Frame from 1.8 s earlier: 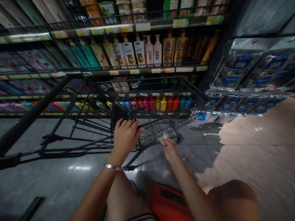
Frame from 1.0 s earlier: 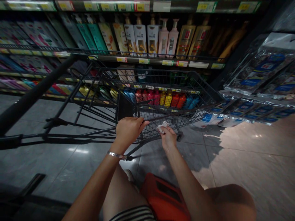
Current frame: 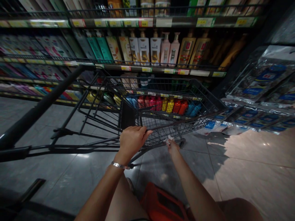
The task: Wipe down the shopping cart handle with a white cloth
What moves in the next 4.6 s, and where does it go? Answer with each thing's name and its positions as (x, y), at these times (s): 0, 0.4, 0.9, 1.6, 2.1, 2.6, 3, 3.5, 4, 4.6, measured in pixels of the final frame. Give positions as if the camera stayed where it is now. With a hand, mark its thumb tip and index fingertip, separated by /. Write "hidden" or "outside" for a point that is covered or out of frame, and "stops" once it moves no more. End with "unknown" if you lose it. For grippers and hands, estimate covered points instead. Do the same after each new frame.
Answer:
white cloth: (169, 140) (167, 139) (171, 140) (179, 140) (177, 139) (179, 141) (174, 141) (186, 140) (183, 139) (182, 141)
black wire shopping cart: (136, 117) (135, 117) (137, 116) (147, 115) (151, 117) (153, 118) (155, 118) (154, 119) (152, 119) (146, 116)
left hand: (152, 131)/(143, 135) (152, 131)/(144, 135) (153, 131)/(144, 135) (151, 132)/(143, 134) (146, 133)/(139, 134) (146, 134)/(137, 137) (150, 135)/(142, 140) unknown
right hand: (172, 135)/(170, 135) (167, 139)/(170, 137) (173, 136)/(171, 136) (177, 139)/(180, 140) (175, 136)/(175, 137) (179, 138)/(178, 140) (172, 139)/(172, 140) (184, 140)/(184, 139) (181, 139)/(181, 137) (181, 142)/(181, 140)

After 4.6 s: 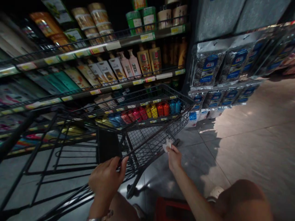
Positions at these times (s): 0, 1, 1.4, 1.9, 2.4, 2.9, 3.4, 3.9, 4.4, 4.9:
white cloth: (167, 145) (152, 148) (140, 151) (143, 152) (137, 150) (142, 151) (130, 153) (138, 155) (142, 154) (129, 158)
black wire shopping cart: (118, 138) (101, 147) (91, 155) (96, 151) (99, 146) (99, 145) (100, 143) (101, 143) (103, 143) (105, 143)
left hand: (125, 158)/(118, 166) (127, 157)/(124, 163) (90, 180)/(93, 180) (93, 179)/(92, 186) (103, 170)/(98, 179) (105, 168)/(100, 177) (105, 167)/(100, 176) (105, 167)/(101, 176) (107, 166)/(102, 175) (105, 169)/(105, 171)
right hand: (166, 147)/(167, 144) (151, 149)/(154, 146) (143, 157)/(139, 157) (144, 156)/(141, 157) (140, 154)/(135, 155) (145, 152)/(141, 153) (138, 158)/(128, 160) (143, 158)/(134, 158) (148, 158)/(140, 158) (137, 164)/(123, 164)

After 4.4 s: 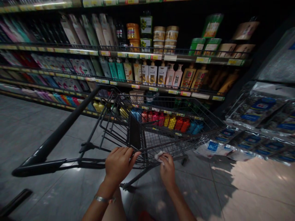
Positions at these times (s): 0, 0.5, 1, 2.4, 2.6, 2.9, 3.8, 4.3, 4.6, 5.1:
white cloth: (159, 157) (152, 155) (159, 160) (164, 164) (164, 162) (160, 160) (164, 162) (158, 161) (164, 165) (159, 164)
black wire shopping cart: (141, 131) (141, 131) (141, 131) (144, 133) (145, 133) (145, 133) (148, 134) stops
right hand: (164, 164)/(157, 159) (156, 164)/(147, 157) (162, 167)/(159, 163) (166, 161)/(165, 163) (167, 158)/(165, 159) (159, 158)/(161, 160) (163, 161)/(165, 162) (158, 160)/(159, 160) (165, 164)/(166, 166) (161, 159)/(159, 160)

